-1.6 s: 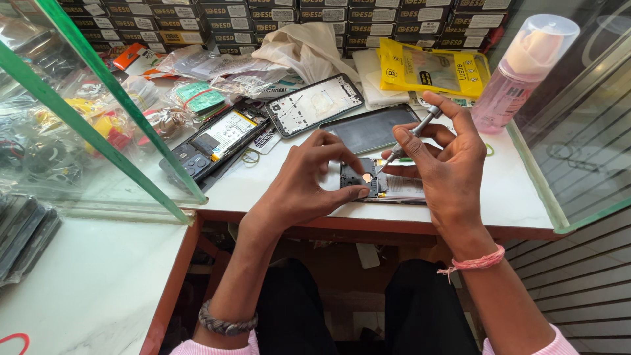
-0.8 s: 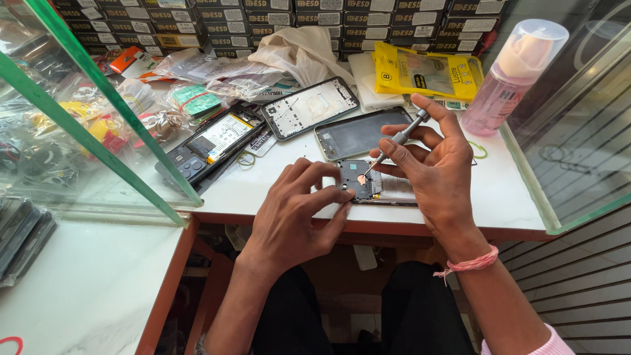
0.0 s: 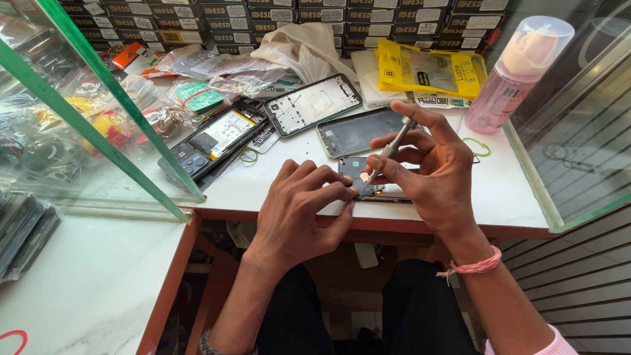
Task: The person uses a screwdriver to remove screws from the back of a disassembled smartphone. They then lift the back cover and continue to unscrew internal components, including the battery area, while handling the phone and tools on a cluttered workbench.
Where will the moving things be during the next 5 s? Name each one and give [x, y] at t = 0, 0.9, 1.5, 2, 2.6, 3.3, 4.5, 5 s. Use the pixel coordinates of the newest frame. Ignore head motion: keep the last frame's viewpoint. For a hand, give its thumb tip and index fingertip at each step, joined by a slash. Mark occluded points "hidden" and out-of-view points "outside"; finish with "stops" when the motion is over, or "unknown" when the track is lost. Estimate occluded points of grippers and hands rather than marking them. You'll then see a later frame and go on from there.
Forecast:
silver precision screwdriver: [387, 153] [385, 159] [380, 164] [378, 168] [371, 167] [381, 166] [375, 168] [379, 163]
right hand: [373, 163]/[394, 106] [368, 173]/[388, 112] [360, 181]/[376, 126] [376, 177]/[374, 144] [357, 172]/[352, 132] [365, 173]/[374, 128] [362, 174]/[356, 131] [360, 166]/[370, 111]

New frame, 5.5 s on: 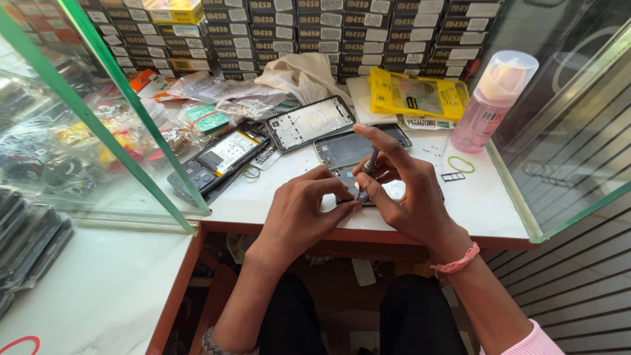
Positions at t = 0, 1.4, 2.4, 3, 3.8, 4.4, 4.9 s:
left hand: [355, 207]/[347, 198] [365, 206]/[366, 153] [370, 207]/[364, 153] [371, 208]/[362, 157] [363, 205]/[354, 160] [364, 206]/[360, 161] [364, 205]/[359, 158]
right hand: [360, 179]/[361, 127] [360, 177]/[365, 120] [369, 173]/[370, 118] [374, 173]/[374, 118] [364, 177]/[370, 124] [354, 186]/[347, 140] [354, 180]/[346, 130]

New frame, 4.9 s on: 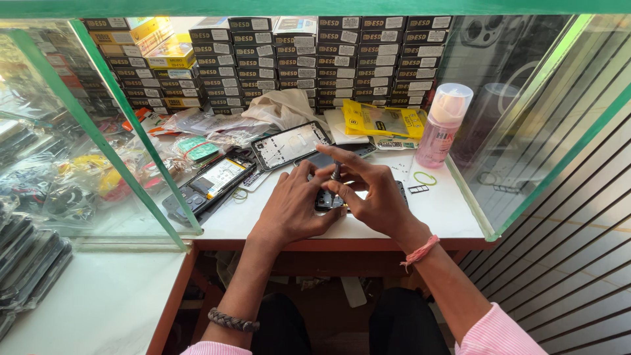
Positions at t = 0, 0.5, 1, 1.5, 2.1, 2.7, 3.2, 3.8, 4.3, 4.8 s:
silver precision screwdriver: [335, 179] [336, 179] [345, 180] [348, 184] [352, 185] [374, 175] [371, 176] [368, 171] [376, 161] [373, 162]
opened smartphone with black board cover and silver battery: [359, 196] [360, 197] [363, 196] [361, 196] [361, 194] [361, 193] [362, 197] [359, 198] [358, 171] [356, 175]
left hand: [340, 213]/[334, 173] [323, 196]/[331, 174] [319, 199]/[328, 180] [317, 200]/[329, 176] [325, 205]/[330, 177] [328, 210]/[322, 179] [329, 218]/[326, 170] [328, 224]/[319, 173] [328, 175]/[332, 156] [321, 166]/[335, 172]
right hand: [328, 187]/[319, 146] [333, 188]/[323, 146] [340, 192]/[339, 145] [347, 201]/[344, 153] [346, 199]/[347, 154] [364, 208]/[366, 169] [363, 218]/[375, 182] [362, 219]/[368, 175] [341, 202]/[371, 156] [340, 208]/[372, 156]

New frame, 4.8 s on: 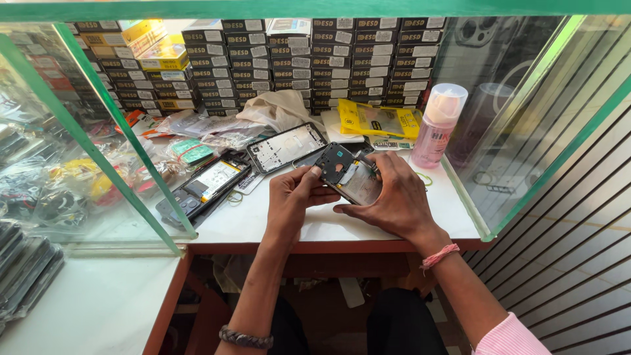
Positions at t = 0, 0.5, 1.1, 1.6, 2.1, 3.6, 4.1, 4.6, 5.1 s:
silver precision screwdriver: [369, 164] [369, 164] [370, 163] [371, 164] [370, 166] [349, 184] [352, 190] [394, 147] [423, 148]
opened smartphone with black board cover and silver battery: [352, 177] [350, 176] [352, 177] [352, 179] [351, 178] [351, 202] [348, 213] stops
left hand: [316, 169]/[331, 174] [309, 170]/[328, 176] [317, 176]/[329, 178] [315, 177]/[329, 180] [312, 174]/[326, 184] [321, 169]/[299, 165] [328, 241]/[322, 182] [328, 237]/[315, 185] [330, 238]/[320, 202]
right hand: [336, 211]/[367, 157] [337, 210]/[367, 159] [338, 210]/[367, 160] [340, 212]/[366, 162] [338, 212]/[367, 162] [338, 232]/[347, 181] [343, 235]/[349, 188] [394, 162]/[386, 143] [413, 152]/[450, 122]

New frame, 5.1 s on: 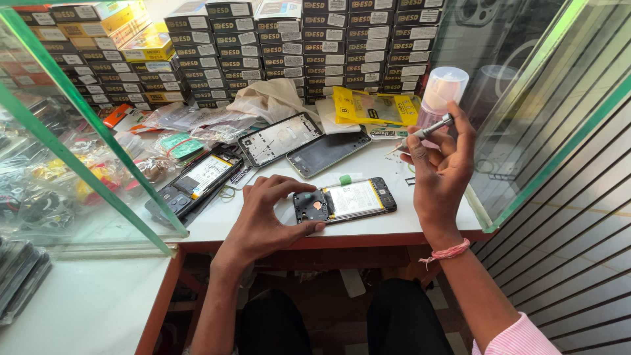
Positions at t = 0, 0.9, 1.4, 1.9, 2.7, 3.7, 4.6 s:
silver precision screwdriver: [421, 134] [420, 142] [416, 145] [417, 146] [410, 150] [404, 159] [398, 157]
left hand: [324, 233]/[313, 195] [315, 224]/[313, 197] [314, 223]/[312, 197] [315, 224]/[313, 197] [319, 223]/[317, 194] [361, 214]/[374, 198] [362, 214]/[378, 200]
right hand: [410, 139]/[449, 106] [408, 147]/[435, 104] [406, 150]/[423, 115] [406, 149]/[424, 114] [403, 151]/[424, 118] [400, 158]/[418, 132] [389, 158]/[405, 124]

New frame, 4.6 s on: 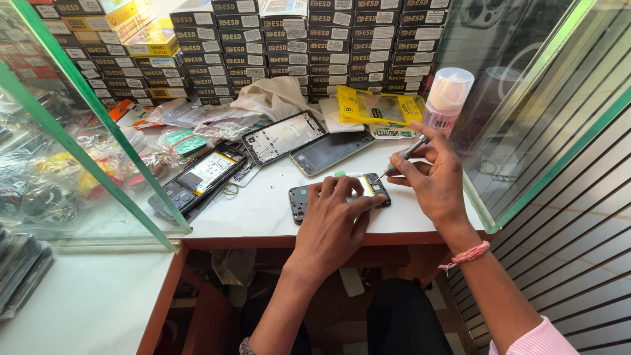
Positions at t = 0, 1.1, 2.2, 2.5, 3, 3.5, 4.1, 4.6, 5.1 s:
silver precision screwdriver: [403, 157] [403, 160] [403, 162] [401, 162] [377, 159] [382, 156] [377, 157] [381, 156] [383, 159]
right hand: [395, 158]/[411, 124] [405, 159]/[408, 132] [403, 160]/[407, 131] [397, 161]/[405, 126] [361, 164]/[363, 111] [371, 148]/[369, 114] [367, 161]/[360, 122] [375, 161]/[372, 116] [382, 162]/[375, 116]

